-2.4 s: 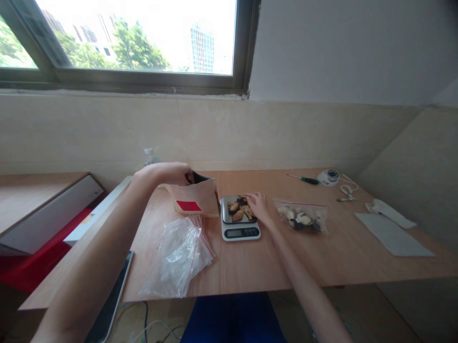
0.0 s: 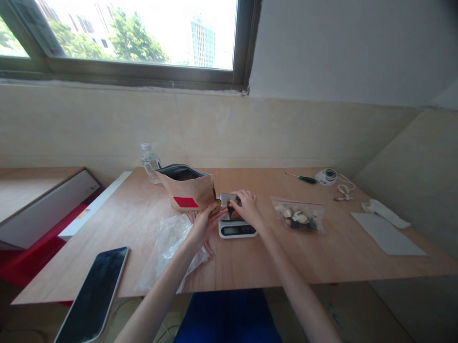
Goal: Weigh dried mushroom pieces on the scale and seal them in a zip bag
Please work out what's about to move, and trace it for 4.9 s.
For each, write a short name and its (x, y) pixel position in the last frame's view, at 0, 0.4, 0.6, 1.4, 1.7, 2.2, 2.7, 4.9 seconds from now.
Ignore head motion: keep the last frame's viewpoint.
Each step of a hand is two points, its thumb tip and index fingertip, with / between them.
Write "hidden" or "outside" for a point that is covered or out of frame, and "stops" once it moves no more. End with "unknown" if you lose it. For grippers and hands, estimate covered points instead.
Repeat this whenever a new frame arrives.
handful of dried mushroom pieces: (225, 207) (229, 206) (226, 209) (235, 207) stops
left hand: (219, 206)/(221, 207) (226, 210)/(225, 206) (227, 215)/(222, 204) (217, 220)/(218, 214) (204, 239)/(197, 231) (200, 239)/(200, 244) (197, 236)/(195, 241) (179, 172)/(185, 171)
right hand: (232, 201)/(230, 197) (235, 216)/(230, 212) (234, 215)/(230, 213) (276, 233)/(272, 228) (280, 233)/(274, 227) (281, 233)/(275, 228) (281, 234)/(274, 230) (267, 226)/(259, 221)

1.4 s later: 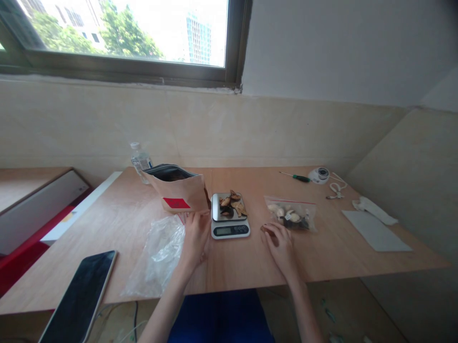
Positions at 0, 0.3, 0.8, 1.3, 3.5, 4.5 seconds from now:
left hand: (209, 221)/(210, 215) (196, 240)/(189, 233) (192, 241)/(192, 246) (189, 238)/(187, 243) (167, 173)/(174, 172) (218, 212)/(217, 206)
right hand: (268, 233)/(265, 228) (273, 233)/(267, 227) (274, 233)/(268, 228) (274, 234)/(267, 230) (259, 226)/(252, 221) (249, 221)/(249, 211)

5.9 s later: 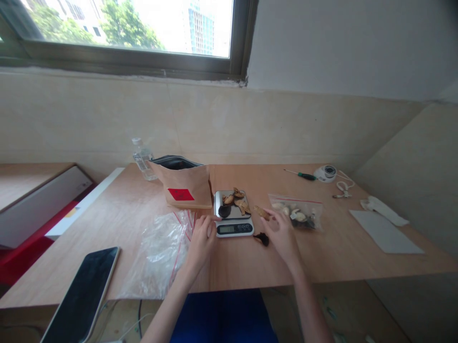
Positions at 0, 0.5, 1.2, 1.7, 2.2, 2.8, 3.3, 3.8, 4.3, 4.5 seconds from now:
flat tan dried mushroom piece: (263, 213) (270, 217) (273, 220) (272, 222) (270, 226) (270, 226) (270, 226) hidden hidden hidden
dark dried mushroom piece: (262, 238) (263, 239) (260, 238) (239, 212) stops
left hand: (213, 225)/(221, 223) (255, 245)/(262, 233) (254, 241)/(261, 235) (236, 216)/(240, 207) (215, 218)/(220, 210) (187, 243)/(183, 235) stops
right hand: (266, 218)/(266, 212) (272, 222)/(272, 216) (268, 215)/(264, 211) (247, 205)/(246, 200) (272, 222)/(268, 215) (274, 230)/(273, 224) (274, 231)/(273, 224) (246, 207)/(240, 202) (235, 193)/(235, 188) unknown

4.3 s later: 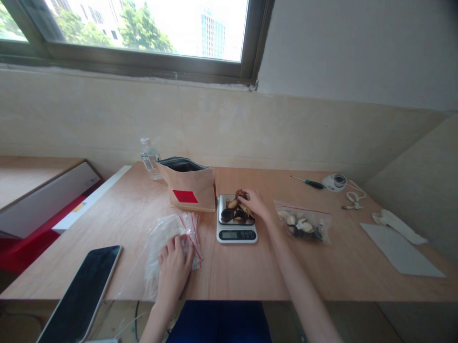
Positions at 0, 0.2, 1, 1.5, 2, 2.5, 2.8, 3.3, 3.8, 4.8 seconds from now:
clear zip bag with red seal: hidden hidden hidden hidden (160, 255) (159, 252) (203, 233) (212, 256) (212, 262) (213, 282)
zip bag of white and dark pieces: (306, 224) (306, 224) (316, 234) stops
flat tan dried mushroom piece: hidden hidden (275, 234) (242, 200) stops
curled brown dried mushroom piece: (241, 194) (245, 198) (265, 215) stops
left hand: (189, 245)/(186, 240) (189, 245)/(185, 240) (189, 247)/(185, 239) (190, 245)/(186, 240) (190, 242)/(189, 243) (185, 242)/(186, 239) (205, 245)/(209, 234) (215, 272)/(220, 251) (204, 270)/(206, 273) (209, 269)/(211, 274)

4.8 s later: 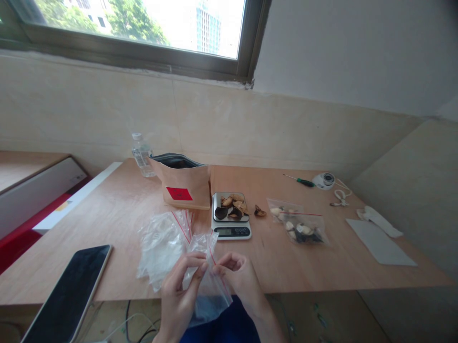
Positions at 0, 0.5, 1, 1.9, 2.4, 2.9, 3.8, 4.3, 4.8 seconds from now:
clear zip bag with red seal: (208, 278) (206, 250) (211, 234) (211, 243) (211, 242) (210, 240) (209, 240) (207, 237) (228, 232)
flat tan dried mushroom piece: (238, 198) (238, 198) (238, 198) (238, 198) hidden hidden (227, 202) hidden hidden
handful of dried mushroom pieces: (223, 208) (223, 208) (223, 208) (223, 208) (223, 207) (222, 209) (208, 232) (206, 230) (227, 238)
left hand: (204, 266)/(206, 270) (181, 245)/(182, 248) (193, 236)/(193, 236) (188, 235)/(187, 238) unknown
right hand: (210, 267)/(216, 270) (239, 236)/(237, 244) (237, 213)/(236, 208) (222, 218)/(213, 218) (219, 211)/(218, 200) (216, 215)/(213, 207) (229, 203)/(224, 199) (216, 243)/(225, 214) (245, 230)/(239, 216)

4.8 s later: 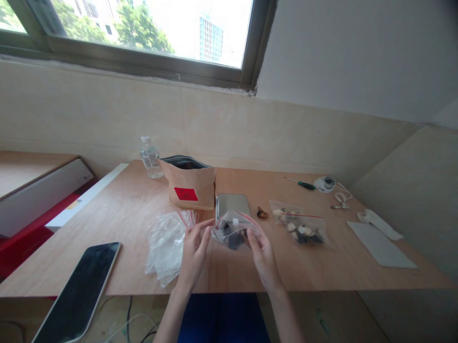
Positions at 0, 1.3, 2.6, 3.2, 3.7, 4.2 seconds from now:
clear zip bag with red seal: (233, 231) (235, 249) stops
handful of dried mushroom pieces: (233, 236) (235, 256) stops
left hand: (211, 228)/(210, 223) (224, 232)/(227, 234) (213, 231)/(215, 229) (213, 231)/(213, 233) (216, 233)/(216, 233) (222, 234)/(221, 233)
right hand: (249, 229)/(244, 215) (257, 239)/(246, 228) (259, 232)/(255, 231) (260, 233)/(258, 232) (260, 233)/(258, 233) (256, 234)/(254, 232)

